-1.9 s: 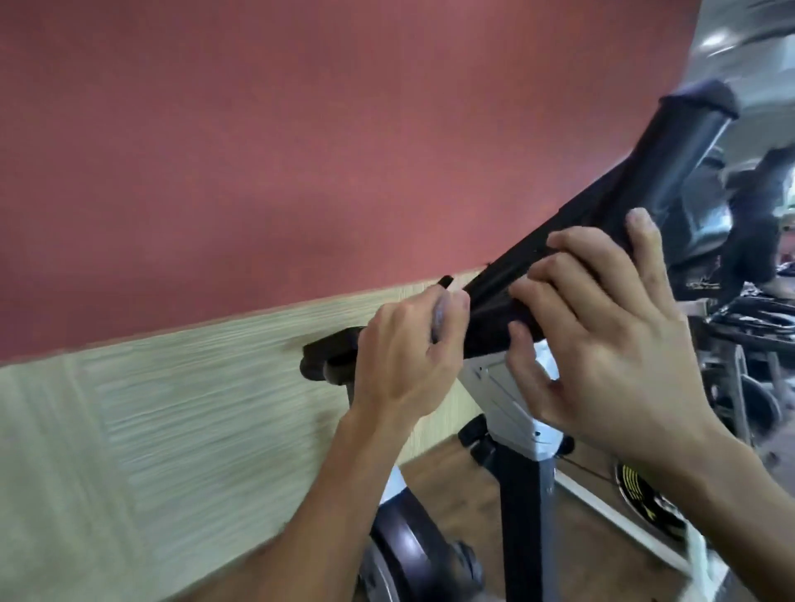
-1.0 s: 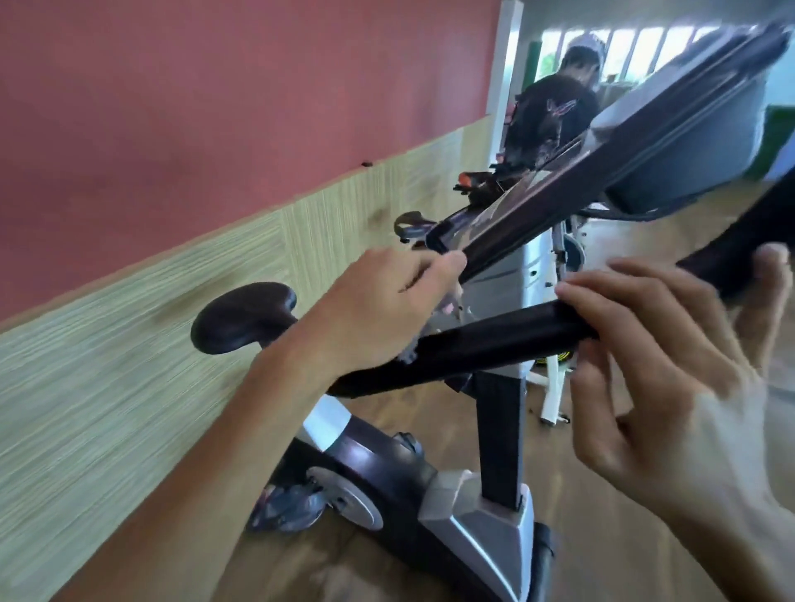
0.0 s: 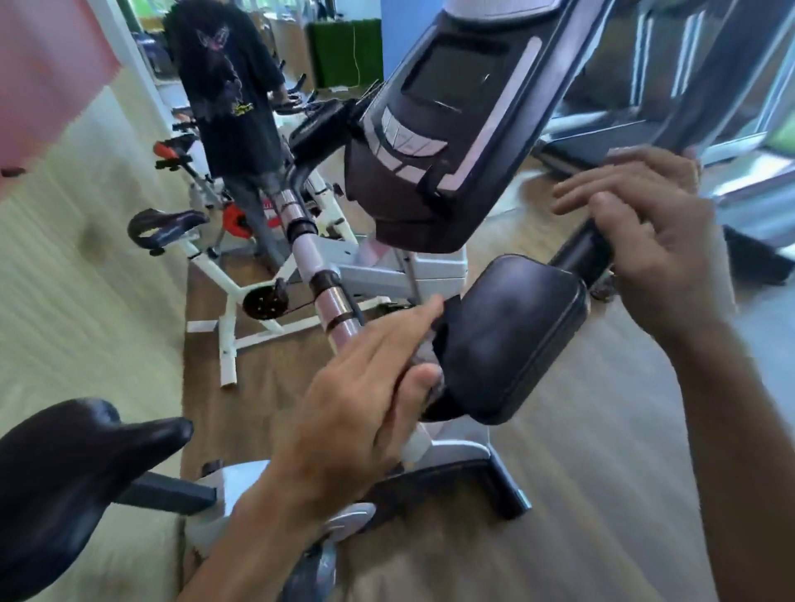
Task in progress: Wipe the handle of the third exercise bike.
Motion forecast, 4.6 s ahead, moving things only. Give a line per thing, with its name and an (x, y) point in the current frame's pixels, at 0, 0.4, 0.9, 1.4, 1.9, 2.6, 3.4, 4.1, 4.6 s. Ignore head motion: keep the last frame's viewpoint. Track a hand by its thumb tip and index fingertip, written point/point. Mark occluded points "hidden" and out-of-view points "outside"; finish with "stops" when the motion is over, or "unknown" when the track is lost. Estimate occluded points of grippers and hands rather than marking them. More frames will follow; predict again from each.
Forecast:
grey rag: (429, 366) (399, 367) hidden hidden hidden (378, 249) (376, 243) (342, 249) (351, 274)
left hand: (428, 354)/(431, 296) (385, 332)/(397, 341) (379, 324)/(383, 345) (368, 319)/(373, 331) (322, 226)/(321, 248) (368, 235)/(375, 244) (370, 243)/(374, 253) (334, 244)/(346, 256) (344, 297)/(356, 315)
right hand: (604, 195)/(561, 210) (456, 268)/(460, 270) (421, 331)/(464, 289) (410, 339)/(436, 331) (336, 313)/(373, 319) (343, 314)/(371, 329) (343, 309)/(370, 328) (338, 306)/(363, 333) (344, 323)/(361, 297)

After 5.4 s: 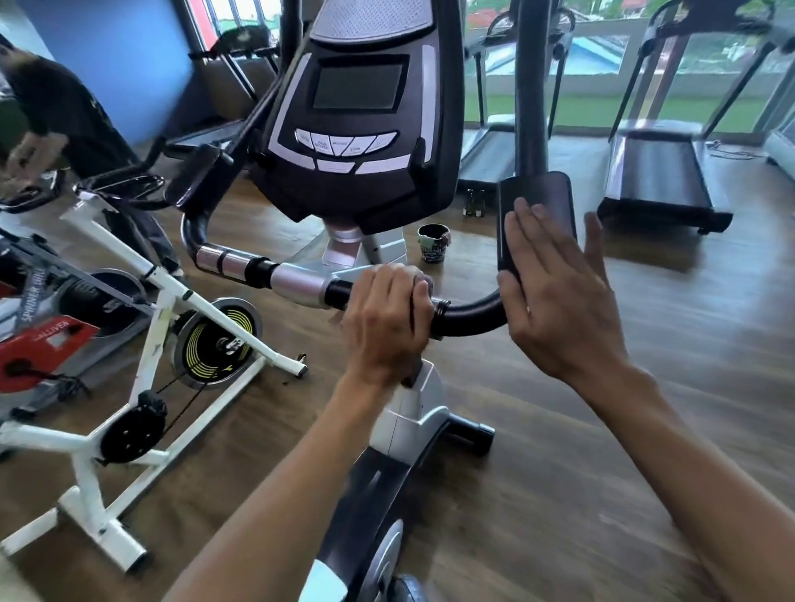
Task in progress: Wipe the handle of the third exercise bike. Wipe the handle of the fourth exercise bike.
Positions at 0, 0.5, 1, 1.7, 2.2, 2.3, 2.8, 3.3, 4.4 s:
grey rag: (424, 285) (661, 347) (630, 234) hidden hidden hidden (309, 167) (264, 183) (280, 36)
left hand: (414, 277)/(414, 285) (670, 325)/(650, 326) (637, 223)/(624, 239) (520, 163)/(518, 174) (425, 152)/(429, 164) (404, 155)/(408, 166) (304, 163)/(313, 170) (258, 176)/(255, 184) outside
right hand: (506, 269)/(515, 213) (718, 274)/(684, 273) (678, 250)/(665, 257) (550, 172)/(546, 171) (443, 153)/(440, 155) (418, 155)/(416, 157) (313, 164)/(309, 169) (252, 185)/(260, 190) (268, 23)/(283, 18)

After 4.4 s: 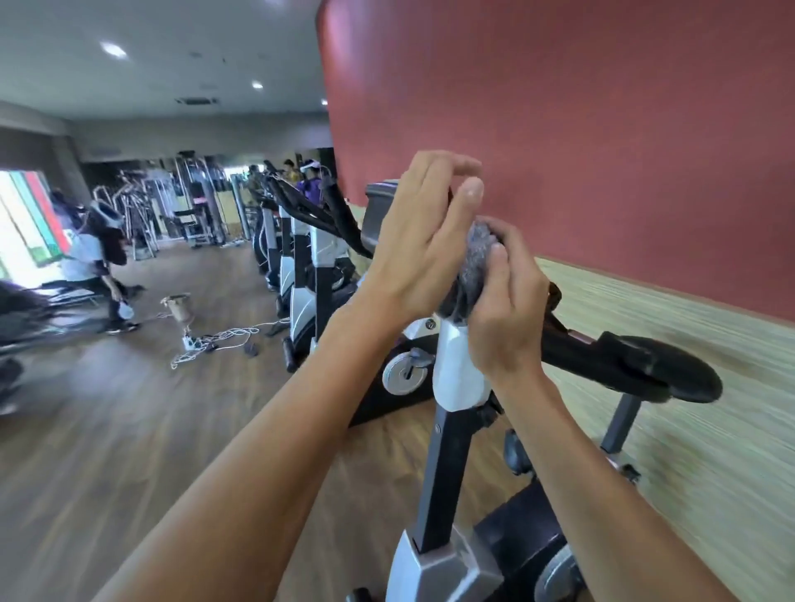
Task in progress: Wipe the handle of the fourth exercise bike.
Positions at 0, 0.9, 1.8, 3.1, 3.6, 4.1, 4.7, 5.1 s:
grey rag: (472, 267) (481, 280) (586, 356) (466, 266) (452, 229) (442, 217) (468, 308) (592, 367)
left hand: (468, 185)/(478, 183) (488, 190)/(467, 150) (514, 289)/(469, 303) (448, 177)/(469, 182) (418, 153)/(483, 173) (405, 165)/(477, 161) (434, 205)/(451, 156) (551, 328)/(508, 301)
right hand: (489, 245)/(466, 234) (471, 272)/(476, 266) (574, 307)/(585, 352) (441, 261)/(474, 238) (424, 228)/(464, 214) (416, 223)/(458, 203) (451, 312)/(491, 271) (593, 353)/(623, 346)

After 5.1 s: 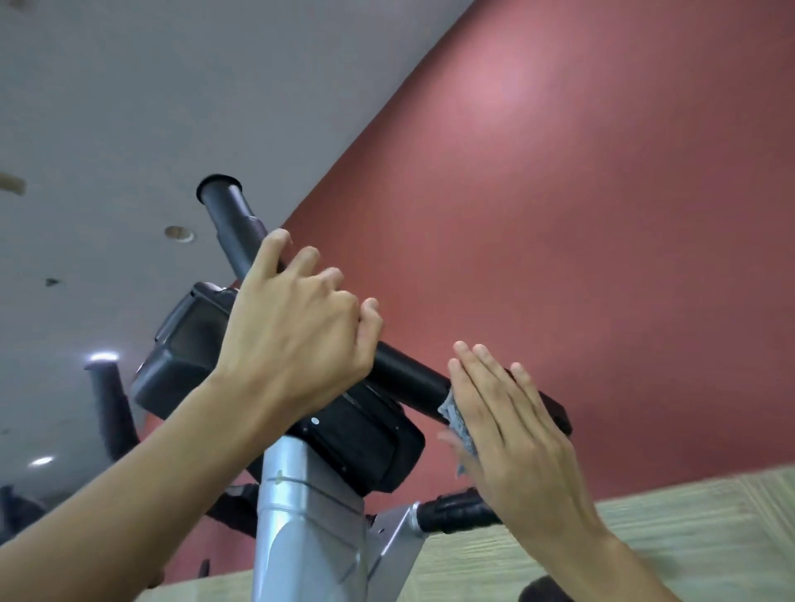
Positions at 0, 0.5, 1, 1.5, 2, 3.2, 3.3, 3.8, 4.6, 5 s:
grey rag: (457, 422) (488, 435) (472, 428) (408, 386) (428, 389) (441, 396) (442, 387) (449, 385) (529, 391) (528, 391)
left hand: (368, 293)/(327, 333) (421, 322)/(363, 364) (404, 315)/(364, 368) (392, 304)/(355, 350) (293, 236)/(287, 267) (345, 287)/(328, 319) (345, 281)/(334, 309) (361, 301)/(358, 315) (385, 349)/(370, 343) (381, 358)/(360, 367)
right hand: (451, 413)/(463, 357) (472, 431)/(496, 366) (469, 417)/(495, 364) (400, 374)/(424, 315) (409, 374)/(418, 340) (409, 337)/(415, 392) (405, 334)/(427, 383) (399, 349)/(415, 389) (496, 381)/(438, 390) (514, 388)/(455, 379)

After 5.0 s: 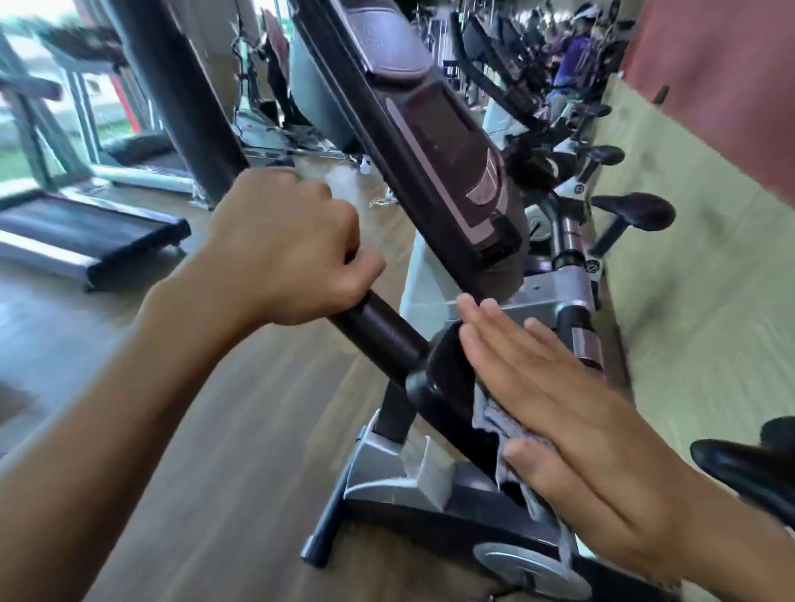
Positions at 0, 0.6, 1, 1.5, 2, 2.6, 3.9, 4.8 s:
grey rag: (509, 441) (632, 417) (549, 457) (577, 364) (554, 350) (587, 366) hidden hidden
left hand: (368, 241)/(301, 265) (395, 217)/(410, 263) (490, 315)/(415, 331) (483, 317)/(404, 267) (526, 338)/(435, 289) (531, 336)/(438, 293) (366, 281)/(297, 203) (344, 274)/(285, 194)
right hand: (499, 416)/(468, 319) (577, 374)/(527, 337) (536, 475)/(503, 387) (590, 348)/(538, 345) (569, 325)/(535, 346) (578, 351)/(551, 354) (418, 337)/(362, 237) (428, 360)/(371, 271)

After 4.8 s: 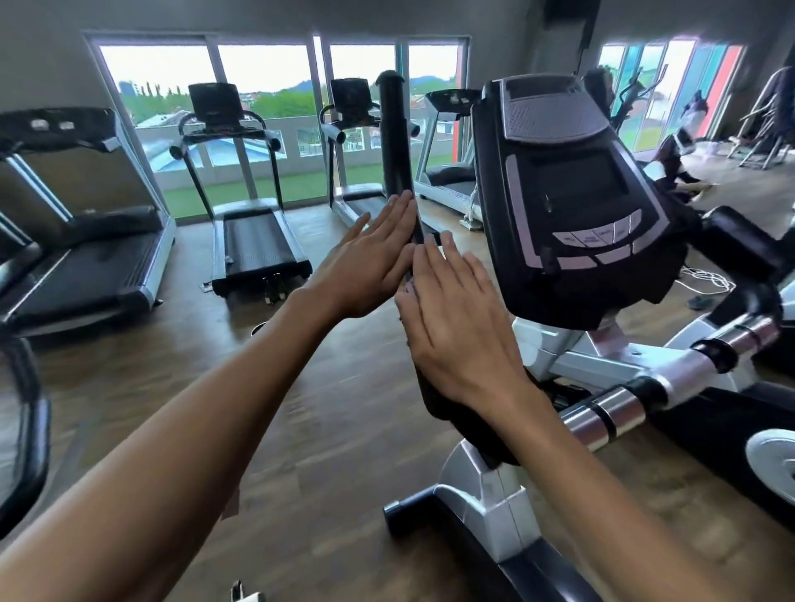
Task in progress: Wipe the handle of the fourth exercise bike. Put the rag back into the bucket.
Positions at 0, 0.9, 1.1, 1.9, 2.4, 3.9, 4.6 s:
grey rag: hidden (299, 440) (279, 429) (234, 296) (183, 251) (256, 202) (231, 204)
left hand: (413, 244)/(412, 198) (256, 393)/(250, 415) (244, 392)/(240, 412) (216, 292)/(217, 303) (169, 253)/(172, 258) (263, 200)/(260, 203) (236, 204)/(236, 206)
right hand: (406, 286)/(422, 245) (297, 404)/(297, 414) (277, 394)/(280, 409) (230, 277)/(232, 289) (185, 238)/(185, 245) (261, 195)/(261, 198) (222, 202)/(226, 201)

